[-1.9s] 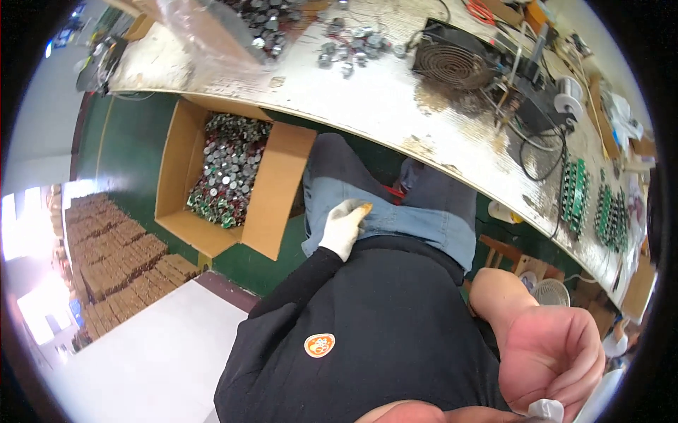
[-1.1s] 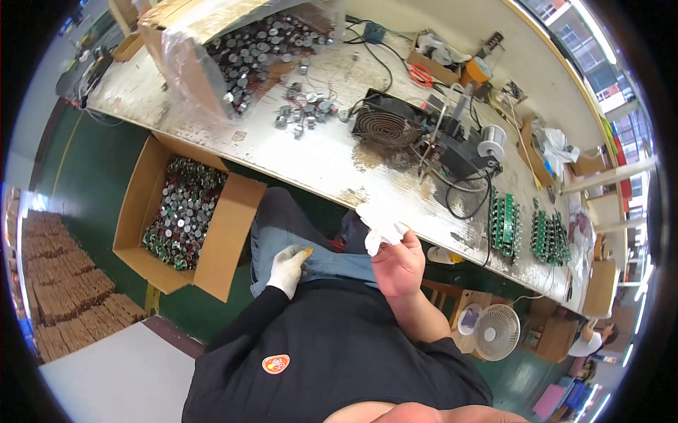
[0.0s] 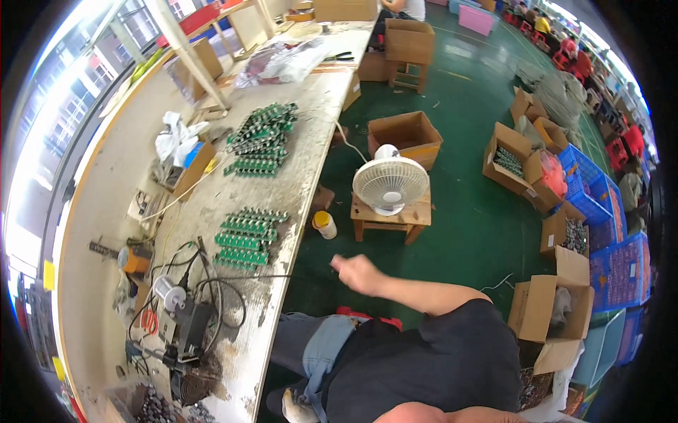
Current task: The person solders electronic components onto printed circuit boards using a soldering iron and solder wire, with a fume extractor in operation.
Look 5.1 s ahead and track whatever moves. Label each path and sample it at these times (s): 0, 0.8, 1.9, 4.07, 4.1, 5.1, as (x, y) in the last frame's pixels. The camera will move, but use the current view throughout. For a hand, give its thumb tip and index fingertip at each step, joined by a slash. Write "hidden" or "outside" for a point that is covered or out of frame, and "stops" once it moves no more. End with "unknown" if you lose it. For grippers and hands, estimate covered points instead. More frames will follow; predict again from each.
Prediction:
green circuit board strip: hidden hidden (281, 165) (256, 372) stops
left hand: (282, 392)/(289, 390) (300, 373)/(301, 370) outside (236, 378)/(243, 374) stops
right hand: (336, 263)/(355, 282) (423, 92)/(423, 98) (300, 175)/(292, 172) (253, 370)/(239, 358) stops

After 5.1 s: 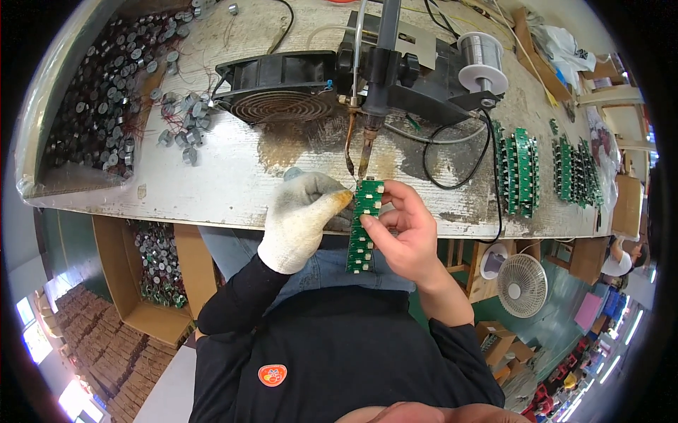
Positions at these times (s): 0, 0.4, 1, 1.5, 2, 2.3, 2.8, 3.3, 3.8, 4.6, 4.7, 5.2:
green circuit board strip: (364, 225) (365, 226) (364, 228) (377, 215) (378, 215) (375, 217) (367, 214) stops
small round wired metal component: hidden hidden hidden (182, 147) (197, 141) (189, 144) (257, 183) (283, 186) hidden hidden hidden hidden
left hand: (343, 191)/(345, 195) (348, 194)/(348, 196) (347, 195)/(346, 197) (213, 164)/(195, 156) (215, 184)/(207, 183) (212, 178)/(208, 173) (304, 197)/(306, 188) (345, 202)/(343, 200) (344, 195)/(343, 195) stops
right hand: (369, 222)/(377, 188) (369, 222)/(379, 186) (368, 225)/(378, 191) (384, 202)/(390, 173) (385, 202)/(391, 174) (382, 205)/(388, 174) (371, 217)/(385, 173) (366, 219)/(379, 172) (367, 215)/(382, 166) (368, 214)/(385, 168) stops

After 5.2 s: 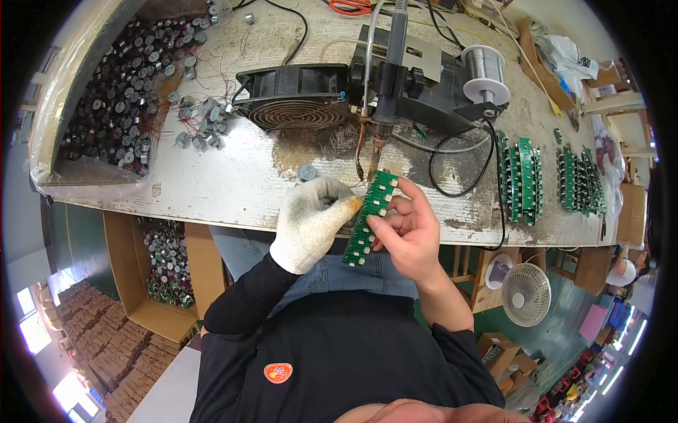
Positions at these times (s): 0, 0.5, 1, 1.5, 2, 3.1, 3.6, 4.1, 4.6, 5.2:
green circuit board strip: (370, 218) (369, 217) (369, 220) (369, 218) (369, 220) (368, 221) (376, 209) (389, 199) (394, 203) (379, 207)
small round wired metal component: hidden hidden (299, 182) hidden hidden hidden hidden (294, 165) stops
small round wired metal component: hidden hidden hidden hidden hidden hidden hidden hidden (213, 150) (289, 169)
left hand: (355, 199)/(353, 202) (354, 192)/(351, 197) (353, 196)/(349, 200) (355, 193)/(352, 198) (352, 196)/(351, 197) (351, 197)/(351, 198) (311, 186)/(298, 156) (211, 136)/(204, 140) (209, 175)/(207, 173) (290, 184)/(295, 179)
right hand: (374, 223)/(391, 181) (374, 223)/(392, 179) (373, 225)/(389, 182) (375, 224)/(393, 180) (374, 224)/(391, 181) (374, 225)/(391, 182) (382, 212)/(400, 167) (392, 203)/(408, 165) (398, 206)/(412, 171) (380, 224)/(395, 172)

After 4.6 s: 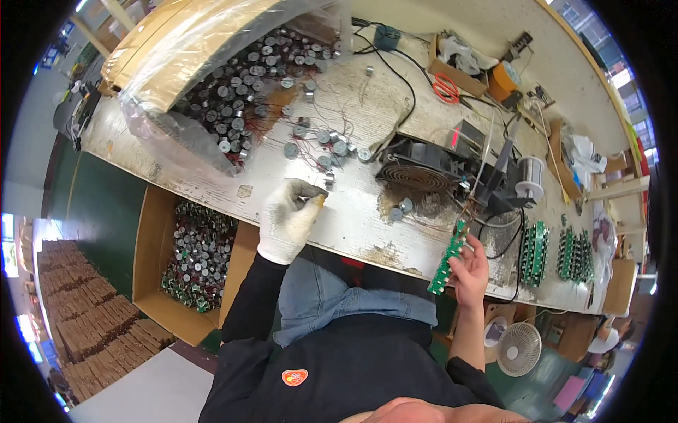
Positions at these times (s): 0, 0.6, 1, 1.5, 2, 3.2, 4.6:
small round wired metal component: (406, 205) (406, 205) (411, 205) (414, 204) (420, 206) stops
small round wired metal component: (329, 178) (393, 215) (393, 212) hidden hidden hidden hidden
left hand: (320, 198)/(315, 195) (399, 227)/(391, 224) (421, 243)/(416, 243) (434, 248)/(430, 246) (437, 247)/(430, 249) (437, 249)/(430, 250) (419, 243)/(417, 238)
right hand: (453, 260)/(465, 236) (442, 270)/(456, 234) (441, 269)/(449, 243) (441, 270)/(450, 243) (443, 268)/(454, 240) stops

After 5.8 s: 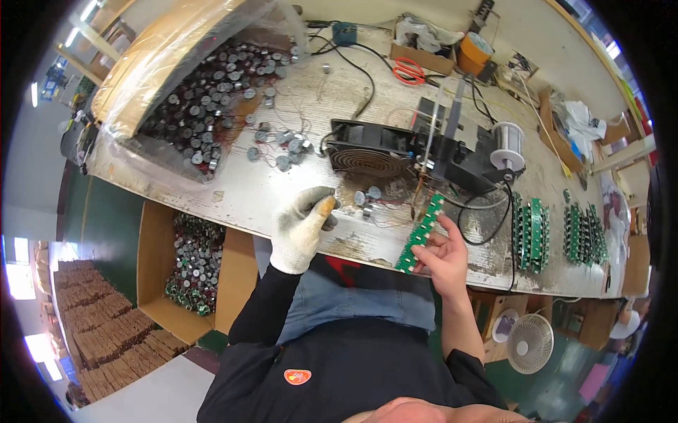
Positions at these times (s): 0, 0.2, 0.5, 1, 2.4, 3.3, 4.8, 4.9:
small round wired metal component: (368, 209) (368, 209) (368, 209) (369, 209) (376, 208) (385, 191) stops
small round wired metal component: hidden hidden (356, 214) (360, 214) (361, 211) (374, 202) stops
left hand: (332, 202)/(332, 191) (366, 222)/(366, 219) (389, 235)/(388, 233) (399, 235)/(398, 238) (400, 233)/(400, 238) (328, 195)/(319, 176) (378, 230)/(377, 227) (380, 232)/(380, 230)

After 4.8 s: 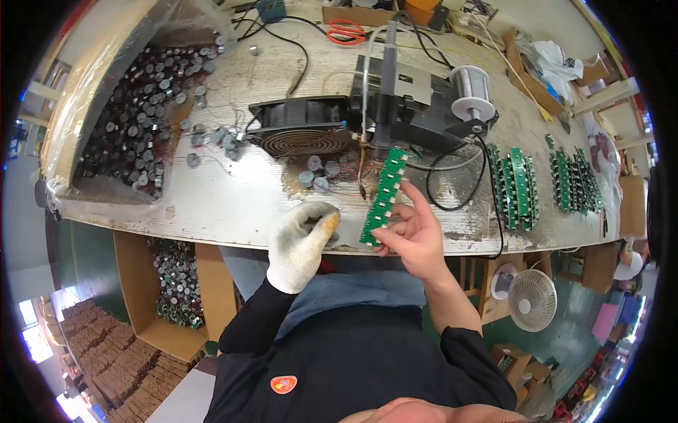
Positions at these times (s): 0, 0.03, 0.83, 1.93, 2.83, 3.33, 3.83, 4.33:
small round wired metal component: (315, 163) (315, 163) (320, 161) (328, 161) stops
left hand: (331, 216)/(332, 211) (335, 217)/(337, 214) (353, 219)/(354, 219) (360, 217)/(357, 217) (356, 231)/(348, 217) (364, 223)/(362, 213) (362, 212)/(362, 213) (362, 216)/(361, 216)

